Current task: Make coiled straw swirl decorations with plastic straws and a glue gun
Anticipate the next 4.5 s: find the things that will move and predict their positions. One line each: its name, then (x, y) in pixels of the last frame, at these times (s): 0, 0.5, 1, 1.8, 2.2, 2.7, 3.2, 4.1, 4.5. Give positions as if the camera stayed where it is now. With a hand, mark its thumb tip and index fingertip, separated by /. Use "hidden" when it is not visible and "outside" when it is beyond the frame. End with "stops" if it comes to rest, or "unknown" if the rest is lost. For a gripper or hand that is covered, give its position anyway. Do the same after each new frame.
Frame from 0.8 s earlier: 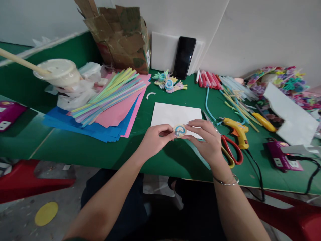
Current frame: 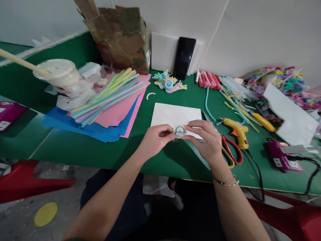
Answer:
coiled pastel straw swirl: (180, 131) (180, 131) (179, 131) (179, 131) (179, 131) (180, 129) (180, 129) (186, 125) (192, 123)
left hand: (178, 134)/(175, 139) (178, 134)/(175, 139) (178, 134)/(175, 139) (177, 133)/(176, 138) (177, 133)/(175, 138) (176, 132)/(175, 137) (176, 132)/(175, 138) (161, 117)/(162, 127) (152, 116)/(149, 124)
right hand: (184, 136)/(183, 129) (183, 135)/(182, 128) (184, 135)/(182, 128) (183, 135)/(182, 128) (183, 134)/(182, 128) (183, 132)/(182, 126) (183, 132)/(181, 125) (188, 129)/(189, 122) (195, 127)/(196, 121)

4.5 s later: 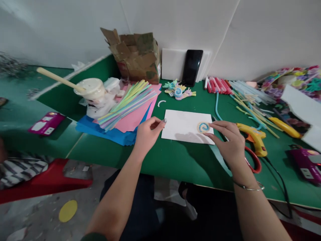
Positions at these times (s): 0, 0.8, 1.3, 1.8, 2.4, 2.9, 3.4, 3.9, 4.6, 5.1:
coiled pastel straw swirl: (203, 128) (193, 130) stops
left hand: (164, 121)/(162, 128) (178, 132)/(176, 132) (178, 133)/(177, 133) (178, 133)/(177, 131) (179, 136)/(177, 131) (179, 131)/(180, 132) (180, 133)/(180, 132) (180, 130)/(179, 130) (180, 132)/(179, 128) (178, 131)/(180, 124)
right hand: (206, 132)/(206, 125) (195, 135)/(195, 128) stops

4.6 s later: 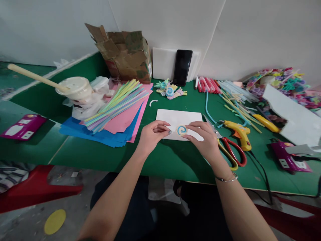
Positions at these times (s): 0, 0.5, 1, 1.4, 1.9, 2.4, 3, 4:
coiled pastel straw swirl: (182, 131) (182, 131) (177, 136) (177, 137) (177, 136) (177, 135) (176, 135) (174, 137)
left hand: (171, 132)/(169, 127) (168, 131)/(171, 123) (175, 134)/(174, 134) (176, 135)/(174, 136) (175, 134)/(175, 135) (175, 134)/(174, 135) (176, 134)/(173, 133) (172, 139)/(173, 138)
right hand: (184, 135)/(184, 128) (185, 135)/(184, 128) (180, 140)/(179, 133) (181, 140)/(178, 133) (181, 140)/(178, 131) (181, 140)/(178, 131) (182, 139)/(177, 132) (181, 140)/(175, 134)

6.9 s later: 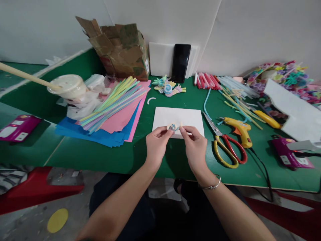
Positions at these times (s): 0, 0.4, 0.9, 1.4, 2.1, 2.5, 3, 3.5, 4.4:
left hand: (173, 129)/(173, 128) (175, 130)/(174, 130) (174, 133)/(174, 135) (173, 133)/(173, 136) (170, 131)/(171, 133) stops
right hand: (181, 128)/(178, 130) (183, 129)/(179, 130) (182, 131)/(178, 134) (181, 132)/(178, 134) (180, 132)/(175, 131) (178, 133)/(173, 127) (172, 136)/(172, 127) stops

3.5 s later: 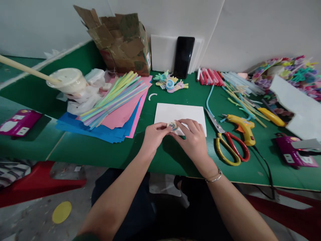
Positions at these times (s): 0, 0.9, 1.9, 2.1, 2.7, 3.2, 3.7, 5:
left hand: (174, 127)/(173, 128) (175, 127)/(173, 129) (170, 124)/(171, 125) (169, 125)/(170, 127) (168, 125)/(170, 128) (170, 125)/(171, 127) (171, 125)/(173, 128) (173, 126)/(173, 126)

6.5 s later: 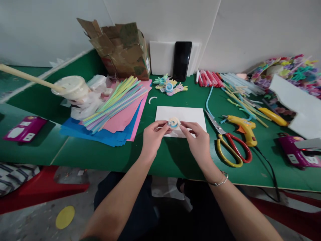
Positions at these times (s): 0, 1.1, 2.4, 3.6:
coiled pastel straw swirl: (174, 123) (178, 125) (173, 130) (172, 130)
left hand: (170, 124)/(170, 123) (174, 126)/(174, 127) (170, 131)/(173, 131) (169, 130)/(170, 127)
right hand: (181, 127)/(179, 123) (184, 125)/(183, 121) (178, 130)/(175, 127) (176, 132)/(172, 127)

